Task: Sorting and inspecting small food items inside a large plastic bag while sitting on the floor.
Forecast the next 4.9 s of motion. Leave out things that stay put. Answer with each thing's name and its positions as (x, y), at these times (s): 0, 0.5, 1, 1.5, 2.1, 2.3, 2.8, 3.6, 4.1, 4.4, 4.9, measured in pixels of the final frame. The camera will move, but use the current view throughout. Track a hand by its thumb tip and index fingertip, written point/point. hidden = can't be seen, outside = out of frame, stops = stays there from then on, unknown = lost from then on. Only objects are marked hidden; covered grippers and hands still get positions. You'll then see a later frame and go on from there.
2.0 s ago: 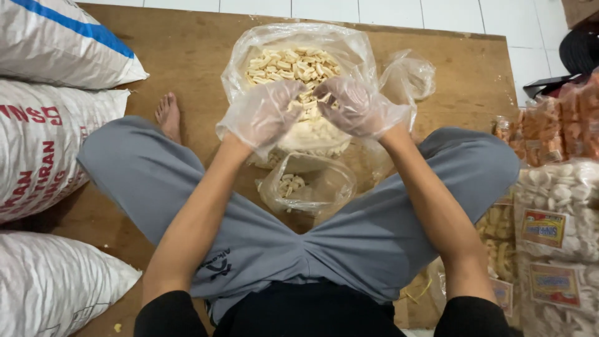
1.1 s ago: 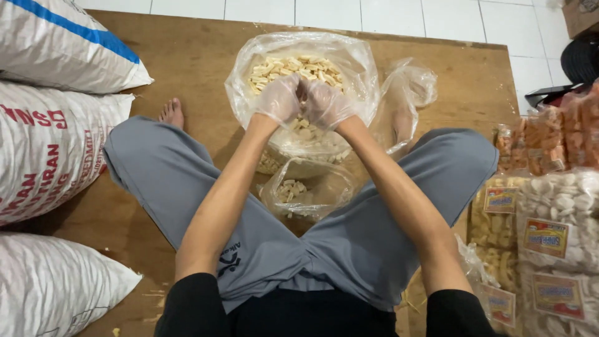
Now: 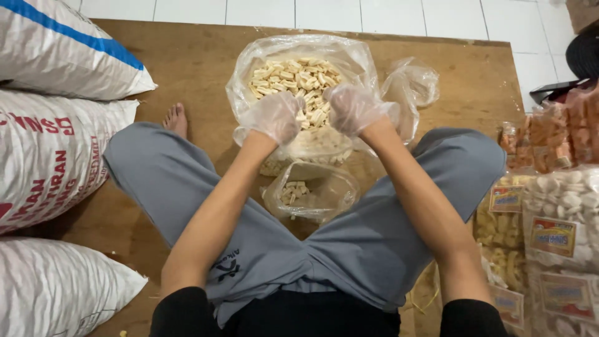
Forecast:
handful of pale yellow snack sticks: hidden hidden hidden hidden hidden hidden (310, 144) (312, 113) (313, 95) (316, 142) hidden
left hand: (294, 125)/(291, 117) (303, 111)/(301, 111) (318, 136)/(320, 129) (306, 162)/(299, 159) (285, 151)/(280, 158) (276, 150)/(272, 158) (302, 144)/(297, 141) (300, 111)/(297, 114) (306, 118)/(305, 118) (313, 152)/(316, 152) (287, 128)/(284, 126)
right hand: (332, 122)/(334, 113) (305, 117)/(310, 115) (315, 151)/(326, 145) (333, 172)/(344, 168) (330, 174)/(336, 179) (329, 171)/(333, 175) (328, 164)/(331, 162) (307, 113)/(309, 110) (305, 101)/(307, 96) (321, 159)/(325, 155) (322, 126)/(324, 121)

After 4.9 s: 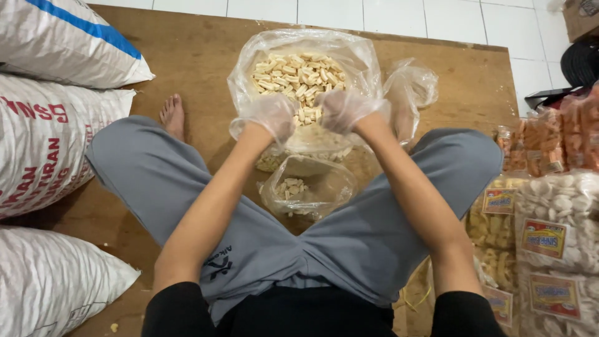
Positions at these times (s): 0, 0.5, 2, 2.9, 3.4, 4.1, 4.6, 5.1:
left hand: (288, 125)/(284, 123) (294, 114)/(290, 116) (288, 148)/(282, 145) (293, 117)/(289, 116) (297, 112)/(292, 112) (314, 121)/(310, 115) (308, 175)/(302, 169) (297, 173)/(287, 174)
right hand: (323, 124)/(325, 119) (307, 111)/(310, 113) (319, 173)/(316, 148) (303, 120)/(306, 112) (300, 115)/(305, 110) (313, 125)/(318, 131) (318, 195)/(325, 182) (317, 195)/(321, 183)

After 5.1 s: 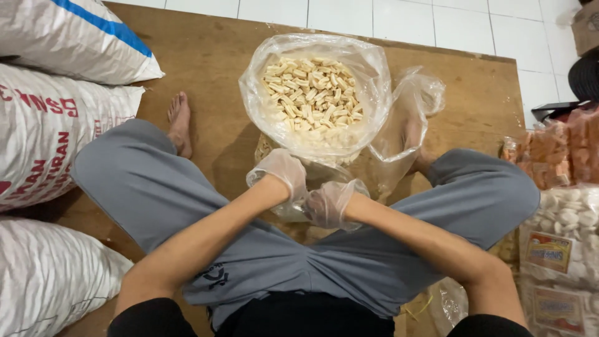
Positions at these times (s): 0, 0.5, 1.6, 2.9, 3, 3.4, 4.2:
left hand: (303, 176)/(293, 176) (297, 170)/(286, 168) (316, 106)/(312, 112) (300, 155)/(300, 145) (303, 170)/(303, 156) (302, 169)/(300, 156) (306, 110)/(304, 105)
right hand: (323, 198)/(327, 186) (323, 199)/(325, 188) (306, 124)/(314, 118) (317, 152)/(318, 139) (321, 173)/(318, 158) (316, 162)/(316, 151) (304, 116)/(304, 102)

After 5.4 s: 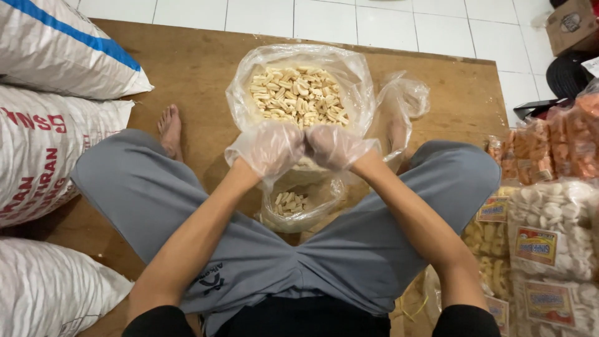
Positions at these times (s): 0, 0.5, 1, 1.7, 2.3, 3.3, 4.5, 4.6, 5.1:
left hand: (299, 151)/(292, 149) (304, 183)/(295, 176) (304, 142)/(296, 132) (301, 132)/(299, 134) (290, 132)/(289, 131) (288, 169)/(284, 165) (299, 119)/(298, 114) stops
right hand: (309, 147)/(311, 156) (314, 183)/(317, 179) (316, 136)/(318, 127) (302, 119)/(300, 116) (295, 118)/(292, 113) (290, 175)/(295, 159) (291, 119)/(287, 100) (293, 118)/(289, 101) (298, 118)/(296, 110)

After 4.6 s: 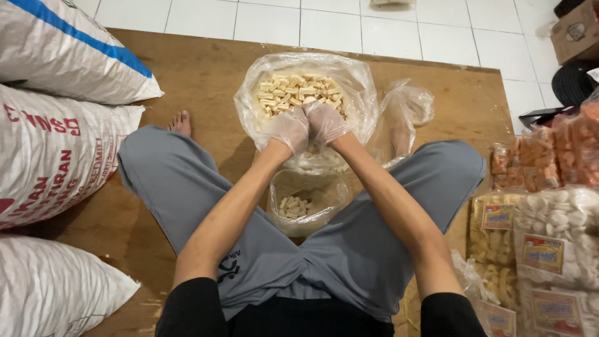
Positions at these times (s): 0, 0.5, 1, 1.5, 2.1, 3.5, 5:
left hand: (303, 122)/(303, 120) (301, 121)/(299, 121) (304, 124)/(302, 122) (307, 134)/(311, 126) (306, 188)/(303, 181) (299, 120)/(297, 121) (294, 134)/(285, 133)
right hand: (297, 122)/(293, 106) (302, 122)/(301, 114) (306, 120)/(307, 116) (310, 134)/(314, 128) (318, 191)/(322, 186) (299, 129)/(304, 123) (316, 150)/(315, 144)

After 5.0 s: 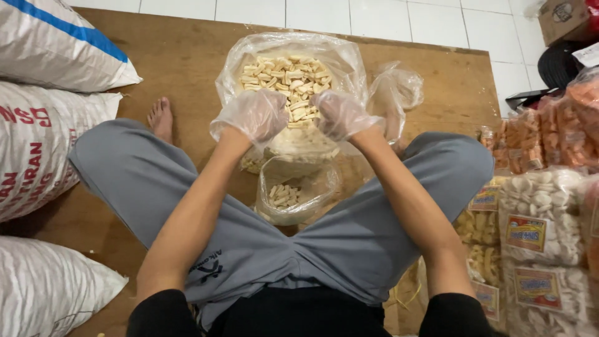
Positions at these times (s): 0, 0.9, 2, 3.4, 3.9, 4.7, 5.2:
left hand: (283, 121)/(274, 120) (280, 118)/(277, 118) (277, 123)/(270, 121) (290, 125)/(289, 130) (289, 148)/(280, 147) (289, 111)/(285, 113) (302, 145)/(301, 138)
right hand: (307, 138)/(305, 131) (295, 120)/(298, 117) (314, 129)/(315, 119) (297, 122)/(303, 121) (300, 141)/(306, 136) (296, 119)/(301, 117) (305, 150)/(311, 144)

